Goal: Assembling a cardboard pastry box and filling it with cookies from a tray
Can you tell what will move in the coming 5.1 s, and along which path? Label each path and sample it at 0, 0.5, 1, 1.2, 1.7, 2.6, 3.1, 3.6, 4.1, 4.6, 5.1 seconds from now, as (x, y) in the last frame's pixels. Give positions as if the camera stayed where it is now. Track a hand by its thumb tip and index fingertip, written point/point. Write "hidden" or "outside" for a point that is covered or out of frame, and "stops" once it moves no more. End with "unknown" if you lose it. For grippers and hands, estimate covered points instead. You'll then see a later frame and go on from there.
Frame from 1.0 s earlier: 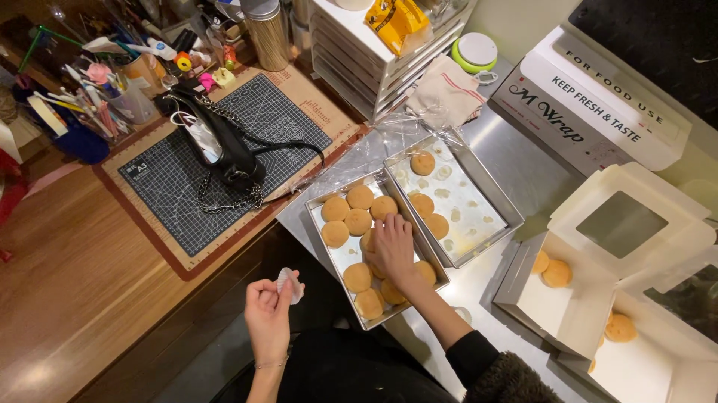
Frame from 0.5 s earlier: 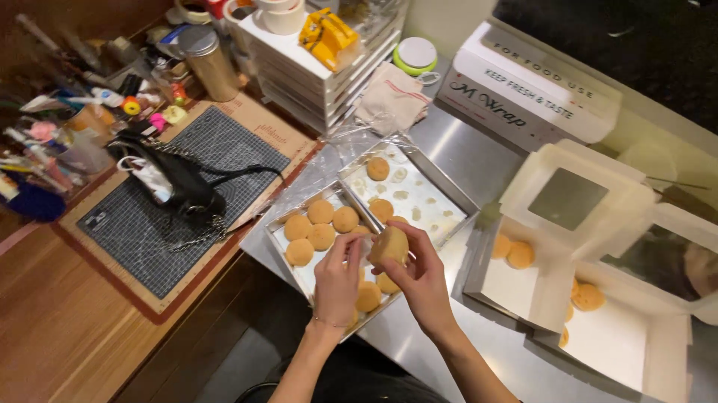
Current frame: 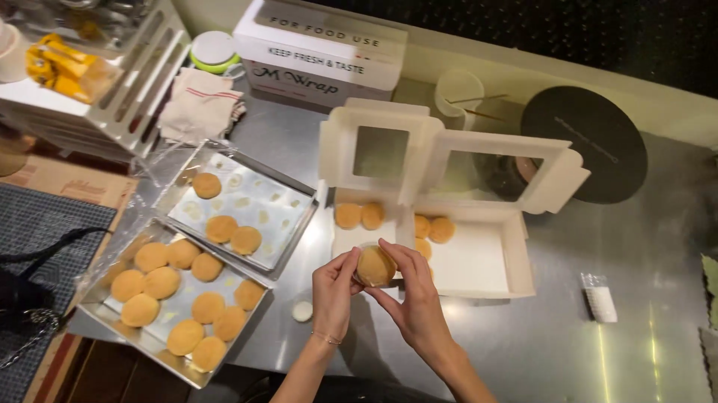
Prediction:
round golden cookie: (375, 265) (451, 295) (458, 265) (445, 270) (446, 278) stops
round golden cookie: (185, 337) (185, 337) (185, 337) (185, 337) (185, 337) (185, 337) (185, 337) (188, 335) (229, 281) (349, 295) (444, 289)
white paper cupcake liner: (371, 269) (447, 295) (455, 269) hidden hidden hidden hidden hidden hidden hidden hidden
white paper cupcake liner: (302, 311) (302, 311) (302, 311) (302, 311) (302, 311) (227, 375) outside outside (228, 294) (338, 294) (442, 291)
left hand: (357, 251)/(370, 260) (461, 295)/(449, 280) (438, 276)/(428, 264) (429, 310)/(427, 307) (439, 316)/(437, 311) (310, 305)/(310, 293) outside outside/(73, 396) (220, 293)/(228, 280) (333, 275)/(348, 281) (459, 290)/(445, 271)
right hand: (369, 288)/(380, 245) (453, 328)/(463, 270) (460, 279)/(456, 256) (448, 285)/(443, 261) (463, 261)/(447, 256) (224, 318)/(210, 307) (213, 319)/(187, 329) (199, 315)/(181, 324) (218, 303)/(231, 260) (356, 311)/(342, 278) (447, 309)/(445, 272)

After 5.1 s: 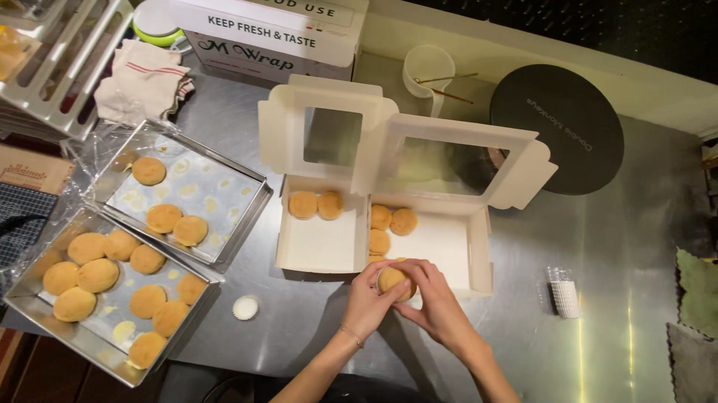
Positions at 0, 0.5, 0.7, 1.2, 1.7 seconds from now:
round golden cookie: (394, 282) (411, 242) stops
left hand: (408, 283)/(397, 263) (395, 230)/(392, 222) (393, 231)/(392, 221) (407, 244)/(406, 238) (254, 297)/(257, 286)
right hand: (392, 304)/(392, 266) (414, 260)/(411, 227) (421, 254)/(420, 232) (417, 247)/(417, 239) (290, 241)/(281, 235)

